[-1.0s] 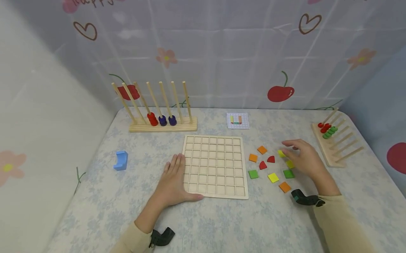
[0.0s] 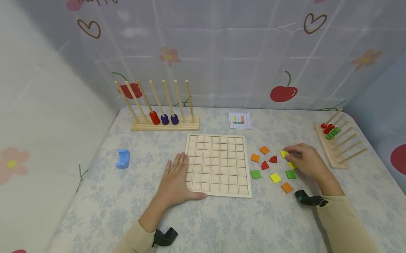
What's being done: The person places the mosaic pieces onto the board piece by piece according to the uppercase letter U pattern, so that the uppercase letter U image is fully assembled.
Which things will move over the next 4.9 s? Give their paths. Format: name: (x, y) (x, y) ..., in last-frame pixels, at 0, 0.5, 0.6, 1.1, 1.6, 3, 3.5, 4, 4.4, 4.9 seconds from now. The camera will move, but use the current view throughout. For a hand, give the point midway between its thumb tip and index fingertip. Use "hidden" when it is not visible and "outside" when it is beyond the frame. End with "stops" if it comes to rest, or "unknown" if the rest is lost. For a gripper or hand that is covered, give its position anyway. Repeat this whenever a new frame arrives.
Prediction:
yellow square tile: (284, 153) (285, 153) (285, 152) (256, 145) (222, 143) (199, 145) stops
right hand: (286, 153) (287, 154) (286, 152) (258, 145) (223, 143) (201, 144) (203, 146) (229, 148) (261, 151) (290, 155)

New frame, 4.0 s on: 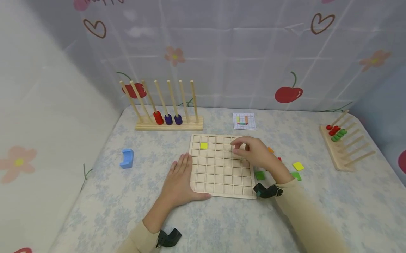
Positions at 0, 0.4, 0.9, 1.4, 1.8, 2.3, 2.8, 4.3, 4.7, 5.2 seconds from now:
yellow square tile: (298, 166) (298, 166) (298, 166) (298, 166) (297, 166) (300, 165) (284, 157) (203, 149) (203, 150) (203, 152)
right hand: (234, 148) (265, 152) (295, 157) (300, 161) (299, 163) (298, 166) (285, 157) (203, 150) stops

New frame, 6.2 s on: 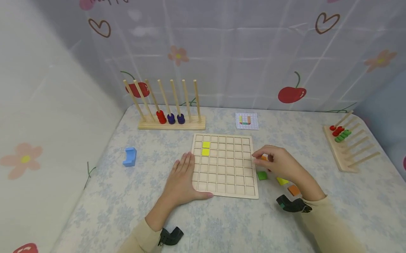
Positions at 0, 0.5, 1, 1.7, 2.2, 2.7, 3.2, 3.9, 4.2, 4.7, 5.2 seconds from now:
yellow square tile: (282, 181) (282, 181) (282, 181) (281, 179) (273, 172) (245, 162) (215, 159) (204, 157) stops
right hand: (255, 161) (277, 169) (280, 176) (281, 180) (273, 172) (245, 163) (215, 158) (204, 159) (205, 159) (206, 160) (214, 161)

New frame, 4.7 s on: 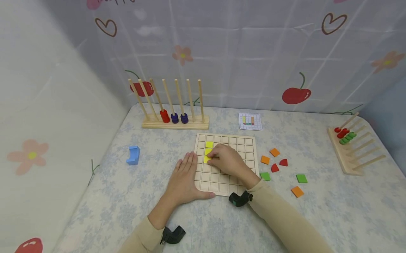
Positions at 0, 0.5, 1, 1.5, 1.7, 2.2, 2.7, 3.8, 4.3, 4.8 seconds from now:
red quarter-circle tile: (275, 168) (275, 168) (274, 168) (274, 168) (274, 169) (275, 167) (275, 167) (231, 164) (210, 164) (207, 164)
right hand: (209, 160) (216, 161) (248, 163) (272, 167) (276, 167) (274, 168) (274, 168) (230, 167) (209, 167) (206, 167)

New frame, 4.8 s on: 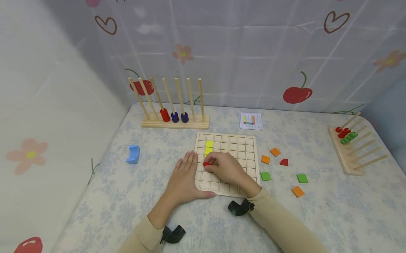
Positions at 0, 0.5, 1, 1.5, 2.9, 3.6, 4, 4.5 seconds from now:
green square tile: (266, 176) (266, 176) (266, 176) (266, 176) (266, 176) (265, 176) (266, 175) (247, 167)
right hand: (206, 167) (207, 167) (209, 170) (213, 168) (266, 172) (266, 176) (268, 176) (248, 168)

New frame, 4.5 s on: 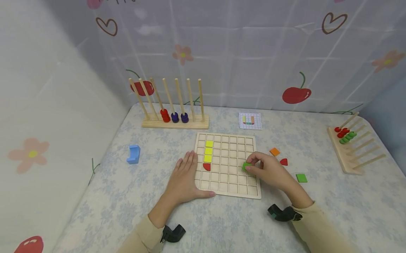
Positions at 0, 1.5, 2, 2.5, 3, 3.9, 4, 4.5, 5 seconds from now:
green square tile: (247, 167) (215, 167) stops
green square tile: (301, 178) (301, 178) (301, 178) hidden hidden (301, 178) (301, 178) (282, 171) (246, 167)
right hand: (248, 167) (216, 169) (228, 168) (264, 169) (292, 173) (301, 177) (301, 177) (282, 171) (247, 168)

